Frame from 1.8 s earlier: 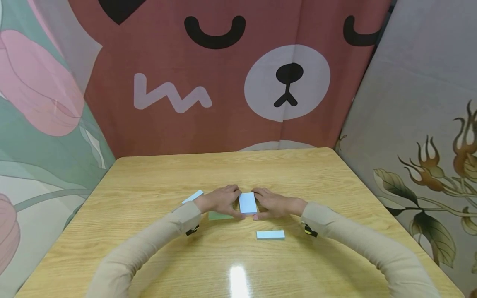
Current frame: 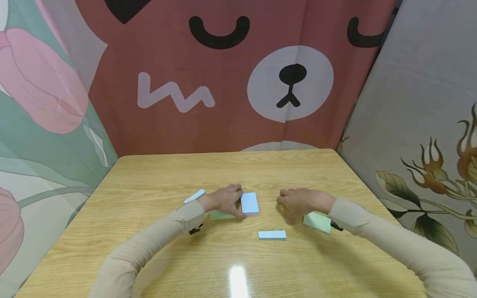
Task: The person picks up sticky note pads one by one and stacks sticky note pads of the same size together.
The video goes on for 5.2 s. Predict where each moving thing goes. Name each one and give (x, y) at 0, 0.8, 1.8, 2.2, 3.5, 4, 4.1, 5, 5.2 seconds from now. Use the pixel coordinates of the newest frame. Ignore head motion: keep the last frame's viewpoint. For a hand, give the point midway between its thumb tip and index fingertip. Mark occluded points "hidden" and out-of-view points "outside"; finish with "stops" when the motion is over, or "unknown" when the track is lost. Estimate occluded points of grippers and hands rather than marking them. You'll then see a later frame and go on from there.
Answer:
green rectangular sticky note pad: (318, 222) (318, 222) (319, 223) (317, 221) (309, 216) (306, 216) (303, 215) (295, 209) (290, 208)
right hand: (284, 213) (303, 222) (306, 220) (307, 220) (297, 213) (294, 212) (292, 211) (283, 202) (279, 201)

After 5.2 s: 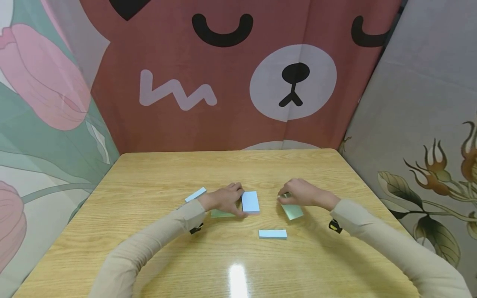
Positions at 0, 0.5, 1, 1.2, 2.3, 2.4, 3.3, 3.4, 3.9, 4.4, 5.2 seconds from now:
green rectangular sticky note pad: (291, 208) (282, 204) (273, 201) (269, 201) (259, 200) (259, 200) (257, 200) (257, 200) (253, 200) stops
right hand: (280, 200) (272, 195) (263, 192) (259, 192) (250, 192) (250, 193) (256, 193) (256, 193) (251, 193) stops

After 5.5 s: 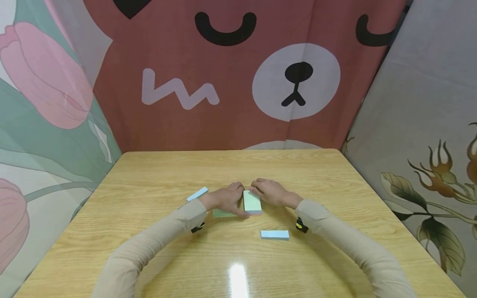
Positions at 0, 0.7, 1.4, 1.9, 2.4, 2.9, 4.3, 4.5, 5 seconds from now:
left hand: (249, 205) (249, 205) (243, 199) (232, 190) (221, 189) (213, 190) (201, 197) stops
right hand: (252, 191) (255, 191) (260, 196) (266, 205) (273, 212) (272, 220) (266, 239) stops

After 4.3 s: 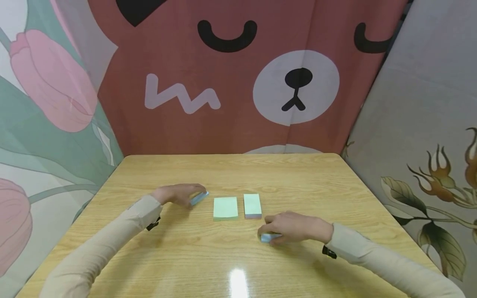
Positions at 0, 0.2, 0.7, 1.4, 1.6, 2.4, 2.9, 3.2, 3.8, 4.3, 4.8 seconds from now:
right hand: (266, 242) (266, 241) (266, 241) (276, 241) (278, 241) (274, 245) (275, 249) (276, 249) (279, 248) stops

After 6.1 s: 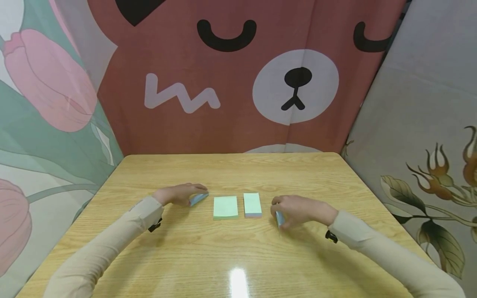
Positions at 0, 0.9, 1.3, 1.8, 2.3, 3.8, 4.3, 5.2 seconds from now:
narrow blue sticky note pad: (279, 216) (274, 206) stops
right hand: (280, 224) (275, 214) (272, 212) (270, 212) (268, 209) (272, 205) stops

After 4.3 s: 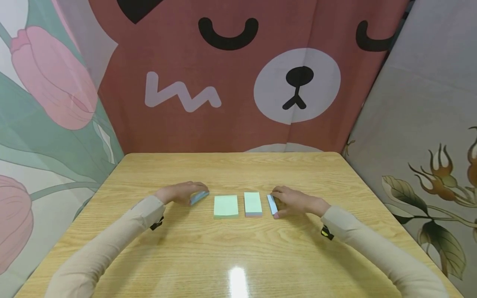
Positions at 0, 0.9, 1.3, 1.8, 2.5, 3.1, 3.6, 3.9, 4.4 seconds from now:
left hand: (200, 197) (206, 196) (208, 197) (210, 192) (209, 193) (210, 193) (210, 193) (207, 190) (204, 189)

